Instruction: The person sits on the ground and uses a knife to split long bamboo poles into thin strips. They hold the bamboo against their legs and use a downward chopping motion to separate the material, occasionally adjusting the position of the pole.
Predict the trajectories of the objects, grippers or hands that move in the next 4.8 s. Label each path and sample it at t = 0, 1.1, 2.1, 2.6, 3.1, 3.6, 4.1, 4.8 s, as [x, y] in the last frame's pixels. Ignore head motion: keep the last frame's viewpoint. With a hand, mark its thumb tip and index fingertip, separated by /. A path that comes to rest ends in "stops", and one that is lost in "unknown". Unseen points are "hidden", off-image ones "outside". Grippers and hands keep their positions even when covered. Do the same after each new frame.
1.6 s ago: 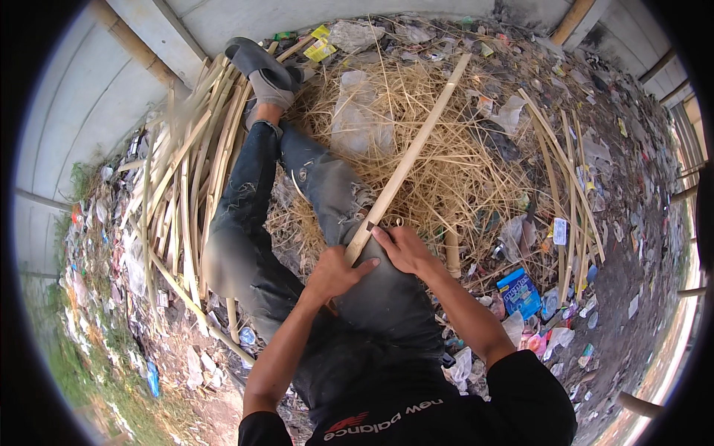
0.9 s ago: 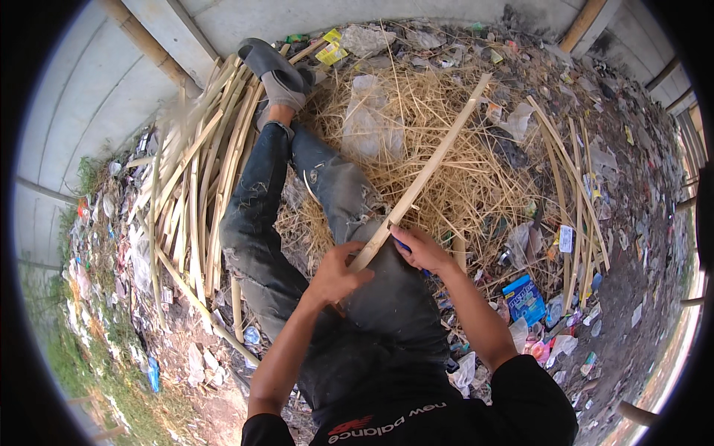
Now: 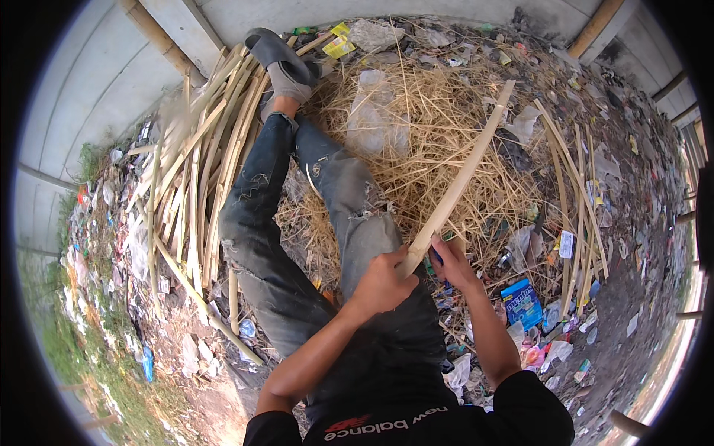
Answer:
long flat bamboo strip: [464, 178] [454, 167] [447, 160] [444, 173] [442, 169] [442, 177] [432, 159] [423, 125]
blue-handled knife: [436, 255] [429, 246] [424, 244] [416, 258] [418, 238] [415, 259] [452, 216] [432, 230]
left hand: [411, 276]/[407, 251] [395, 274]/[390, 243] [395, 271]/[387, 240] [392, 273]/[392, 254] [392, 268]/[391, 250] [392, 271]/[391, 258] [388, 268]/[382, 235] [389, 256]/[371, 221]
right hand: [434, 235]/[437, 264] [415, 241]/[427, 263] [408, 243]/[418, 260] [410, 231]/[424, 265] [402, 236]/[418, 258] [410, 230]/[425, 265] [420, 223]/[432, 228] [410, 216]/[400, 232]

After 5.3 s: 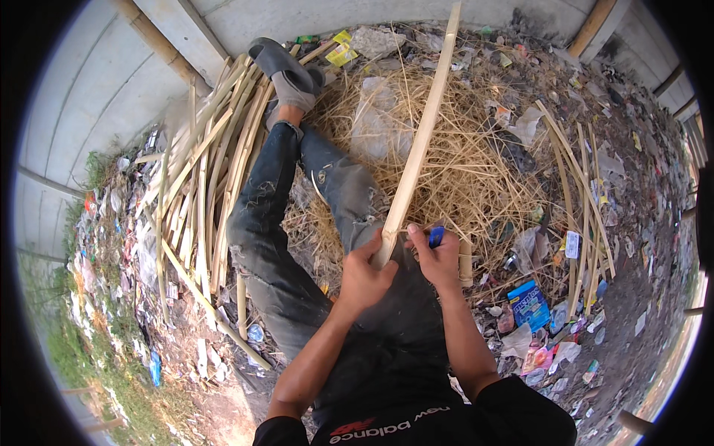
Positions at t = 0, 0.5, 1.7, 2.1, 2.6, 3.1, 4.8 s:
long flat bamboo strip: [424, 136] [447, 148] [429, 168] [424, 177] [422, 180] [422, 179] [378, 237]
blue-handled knife: [435, 236] [412, 245] [405, 256] [394, 259] [415, 246] [394, 263] [521, 169]
left hand: [391, 264]/[379, 234] [385, 273]/[376, 233] [384, 270]/[390, 263] [375, 276]/[381, 268] [368, 290]/[374, 272] [376, 288]/[372, 267] [255, 364]/[263, 345]
right hand: [412, 227]/[411, 236] [406, 251]/[410, 243] [398, 257]/[411, 269] [392, 258]/[410, 266] [409, 249]/[423, 260] [392, 266]/[413, 273] [517, 165]/[517, 188]

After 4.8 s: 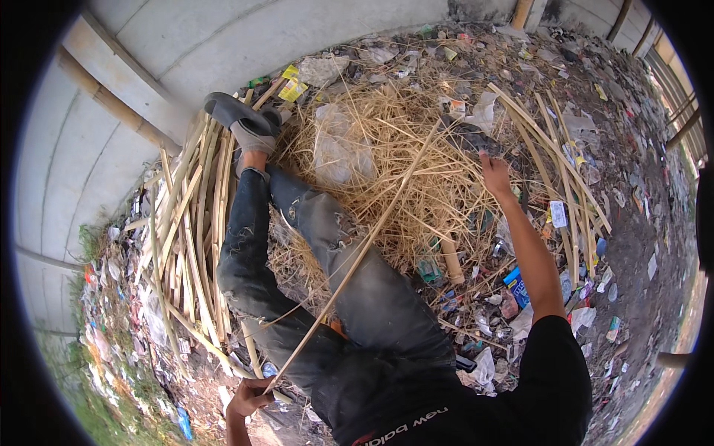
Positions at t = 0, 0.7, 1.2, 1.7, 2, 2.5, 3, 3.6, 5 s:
long flat bamboo strip: [360, 256] [363, 253] [363, 252] [356, 251] [357, 251] [352, 261] [374, 232] [394, 218] [387, 240]
blue-handled knife: [484, 156] [373, 279] [420, 197] [482, 131] [414, 205] [494, 147] [400, 245] [401, 235] [401, 243]
left hand: [272, 399]/[276, 380] [272, 376]/[271, 363] [265, 370]/[264, 356] [252, 367]/[251, 359] [252, 369]/[251, 360] [245, 379]/[241, 371] [299, 347]/[283, 352] [344, 314]/[320, 324] [308, 352]/[291, 354]
right hand: [478, 153]/[485, 175] [370, 285]/[394, 283] [410, 204]/[426, 217] [476, 132]/[482, 152] [411, 210]/[427, 221] [489, 142]/[490, 163] [394, 248]/[410, 256] [393, 247]/[409, 254] [404, 235]/[412, 239]

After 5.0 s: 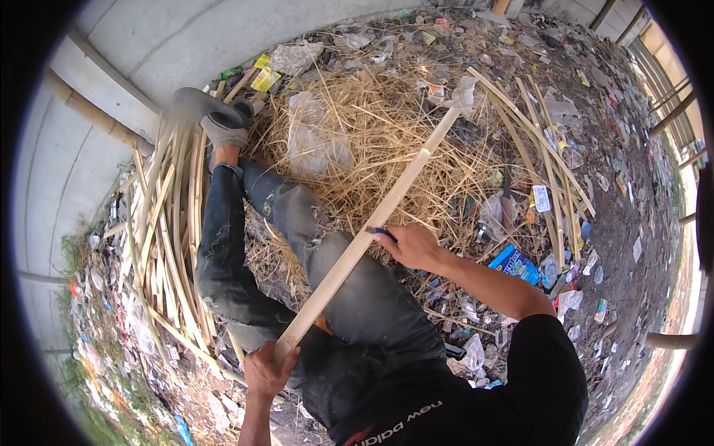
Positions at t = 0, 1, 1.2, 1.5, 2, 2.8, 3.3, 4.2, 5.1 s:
long flat bamboo strip: [368, 231] [365, 235] [364, 237] [357, 233] [354, 237] [351, 242] [351, 247] [358, 238] [353, 233]
blue-handled knife: [383, 233] [392, 239] [378, 260] [382, 226] [375, 237] [417, 185] [441, 193] [448, 179] [385, 205]
left hand: [295, 352]/[278, 355] [283, 366]/[267, 366] [283, 365]/[265, 364] [283, 362]/[265, 363] [272, 362]/[254, 364] [258, 372]/[241, 378] [252, 372]/[239, 376] [260, 363]/[244, 371] [260, 353]/[245, 370]
right hand: [385, 225]/[394, 229] [386, 245]/[399, 249] [374, 261]/[390, 261] [381, 225]/[397, 230] [379, 220]/[393, 228] [410, 190]/[423, 197] [417, 197]/[430, 186] [440, 180]/[444, 181] [382, 205]/[390, 224]

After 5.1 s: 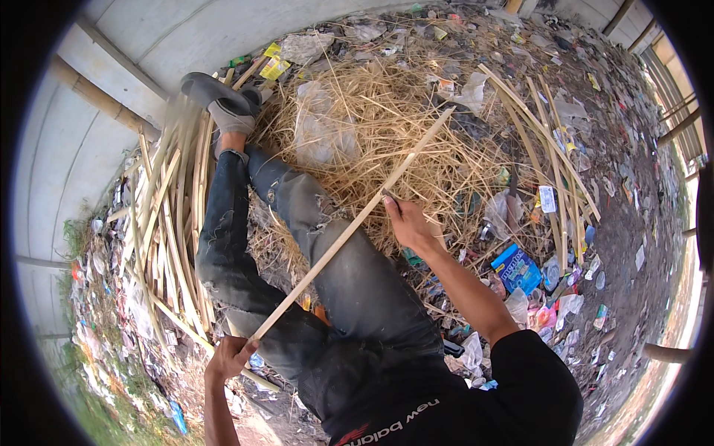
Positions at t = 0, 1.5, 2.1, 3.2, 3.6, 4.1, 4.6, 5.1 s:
long flat bamboo strip: [356, 224] [371, 194] [375, 194] [380, 181] [383, 183] [376, 189] [371, 141] [368, 110]
blue-handled knife: [389, 197] [383, 197] [365, 225] [360, 239] [359, 244] [367, 254] [376, 218] [374, 224]
left hand: [257, 341]/[241, 357] [319, 300]/[312, 287] [323, 295]/[321, 277] [331, 282]/[333, 269] [332, 284]/[335, 279] [331, 281]/[334, 281] [345, 268]/[329, 244] [341, 255]/[323, 227]
right hand: [386, 197]/[393, 216] [380, 199]/[388, 216] [364, 225]/[373, 241] [351, 242]/[372, 244] [351, 244]/[364, 258] [349, 233]/[368, 254] [352, 222]/[361, 225] [351, 213]/[354, 219]

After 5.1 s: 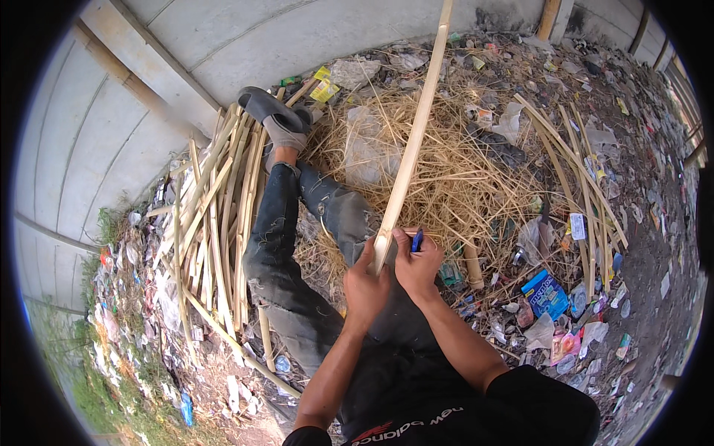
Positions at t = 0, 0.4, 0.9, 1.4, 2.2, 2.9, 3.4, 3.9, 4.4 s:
long flat bamboo strip: [416, 136] [394, 143] [363, 130] [297, 164] [256, 214] [228, 274] [259, 302] [257, 266] [289, 180]
blue-handled knife: [417, 240] [413, 248] [406, 233] [422, 259] [418, 237] [445, 227] [398, 244] [466, 235] [487, 296]
left hand: [383, 267]/[370, 240] [386, 264]/[382, 245] [403, 256]/[378, 235] [293, 194]/[284, 173] [263, 222]/[308, 212] [179, 291]/[226, 264] [249, 308]/[287, 280] [200, 277]/[243, 255] [297, 185]/[336, 169]
right hand: [397, 229]/[400, 234] [401, 235]/[399, 240] [390, 236]/[394, 220] [403, 260]/[401, 250] [425, 244]/[420, 253] [444, 237]/[443, 258] [390, 253]/[400, 257] [456, 240]/[450, 260] [541, 236]/[550, 234]

